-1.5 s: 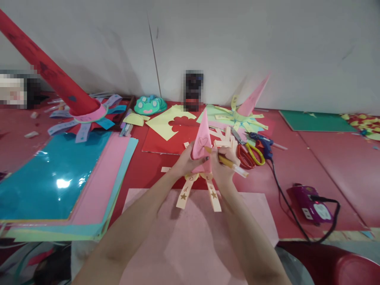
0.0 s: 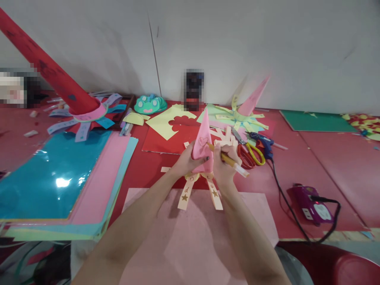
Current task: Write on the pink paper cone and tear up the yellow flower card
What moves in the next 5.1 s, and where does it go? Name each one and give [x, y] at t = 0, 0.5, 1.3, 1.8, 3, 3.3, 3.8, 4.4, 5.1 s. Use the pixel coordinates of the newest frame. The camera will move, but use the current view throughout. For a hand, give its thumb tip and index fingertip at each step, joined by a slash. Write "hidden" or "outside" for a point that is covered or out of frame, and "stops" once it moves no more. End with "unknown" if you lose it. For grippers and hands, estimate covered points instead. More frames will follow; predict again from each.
left hand: [210, 157]/[205, 144] [209, 156]/[205, 145] [210, 157]/[206, 144] [210, 158]/[206, 143] [210, 158]/[206, 145] [210, 158]/[206, 145] [210, 158]/[207, 145] [210, 157]/[205, 143] [204, 148]/[202, 145]
right hand: [218, 145]/[221, 158] [217, 146]/[219, 159] [215, 148]/[217, 157] [211, 148]/[211, 157] [212, 147]/[213, 157] [212, 148]/[213, 158] [212, 148]/[214, 158] [221, 147]/[222, 154] [218, 149]/[218, 149]

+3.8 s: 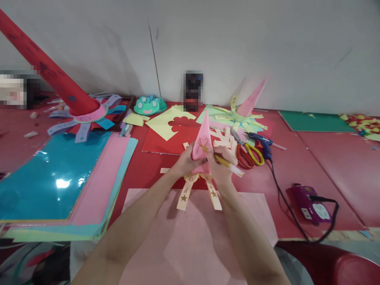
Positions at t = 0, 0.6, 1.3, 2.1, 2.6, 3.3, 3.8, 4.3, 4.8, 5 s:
yellow marker pen: [223, 161] [233, 164] [230, 163] [228, 165] [233, 162] [232, 159] [232, 163] stops
left hand: [209, 158]/[206, 145] [210, 157]/[204, 143] [203, 148]/[202, 146] [207, 155]/[203, 144] stops
right hand: [211, 148]/[213, 158] [220, 148]/[221, 154] [217, 149]/[217, 149] [216, 148]/[214, 153] [221, 148]/[221, 154] [223, 145]/[222, 154] [223, 148]/[221, 157] [219, 149]/[222, 155] stops

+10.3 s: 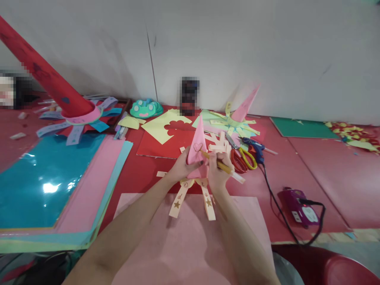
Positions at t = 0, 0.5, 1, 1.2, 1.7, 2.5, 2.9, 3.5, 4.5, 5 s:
pink paper cone hat with yellow strips: [198, 154] [198, 154] [198, 154] [198, 154] [198, 154] [193, 145] [186, 132] [184, 139] [186, 138] [187, 138]
yellow marker pen: [223, 167] [223, 167] [224, 167] [223, 166] [224, 166] [237, 164] [229, 156] [201, 160] [201, 159] [197, 159]
left hand: [204, 161]/[200, 149] [204, 161]/[201, 150] [205, 160]/[201, 148] [205, 161]/[201, 148] [205, 162]/[201, 149] [200, 155]/[190, 134] [191, 142]/[181, 118] [182, 154]/[176, 138] [180, 151]/[174, 136] [187, 159]/[179, 138]
right hand: [213, 152]/[214, 163] [211, 153]/[212, 163] [212, 152]/[213, 163] [213, 152]/[213, 162] [214, 152]/[214, 160] [239, 148]/[240, 144] [227, 145]/[225, 142] [192, 158]/[193, 152] [197, 152]/[198, 142] [190, 154]/[197, 140]

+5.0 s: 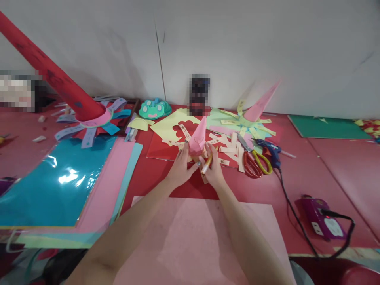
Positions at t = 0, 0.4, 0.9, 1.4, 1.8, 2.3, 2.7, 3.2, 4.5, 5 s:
pink paper cone hat with yellow strips: [198, 140] [198, 141] [197, 143] [197, 142] [200, 142] [200, 142] [199, 143] [199, 143] [200, 148] [195, 143]
yellow marker pen: [207, 163] [205, 164] [209, 160] [204, 161] [202, 163] [205, 163] [206, 160] [206, 161] [211, 161] [216, 158]
left hand: [197, 162]/[189, 141] [197, 164]/[190, 143] [191, 161]/[188, 143] [195, 166]/[191, 145] [194, 169]/[193, 147] [195, 167]/[191, 147] [193, 163]/[191, 147] [191, 161]/[189, 147] [186, 159]/[188, 145] [190, 156]/[184, 140]
right hand: [201, 158]/[207, 142] [201, 160]/[206, 144] [204, 155]/[208, 143] [195, 158]/[207, 140] [195, 159]/[204, 140] [200, 156]/[208, 141] [200, 156]/[210, 141] [199, 156]/[207, 142] [204, 155]/[211, 141] [213, 158]/[216, 147]

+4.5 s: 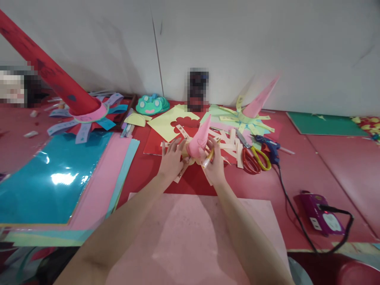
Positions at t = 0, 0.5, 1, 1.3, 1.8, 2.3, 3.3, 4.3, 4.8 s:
pink paper cone hat with yellow strips: [198, 143] [193, 139] [189, 140] [192, 140] [205, 166] [200, 141] [185, 141] [165, 141] [167, 145]
yellow marker pen: [209, 157] [215, 155] [211, 157] [224, 154] [226, 156] [231, 154] [226, 157] [234, 154] [215, 163]
left hand: [184, 155]/[186, 141] [188, 152]/[182, 136] [189, 155]/[181, 134] [188, 152]/[181, 132] [192, 158]/[190, 146] [194, 158]/[185, 140] [187, 155]/[181, 144] [178, 143]/[162, 127] [174, 143]/[165, 131]
right hand: [203, 151]/[209, 137] [212, 154]/[215, 143] [208, 151]/[208, 145] [220, 146]/[221, 142] [216, 147]/[219, 149] [219, 146]/[225, 148] [206, 151]/[212, 150] [221, 147]/[228, 141] [204, 153]/[204, 154]

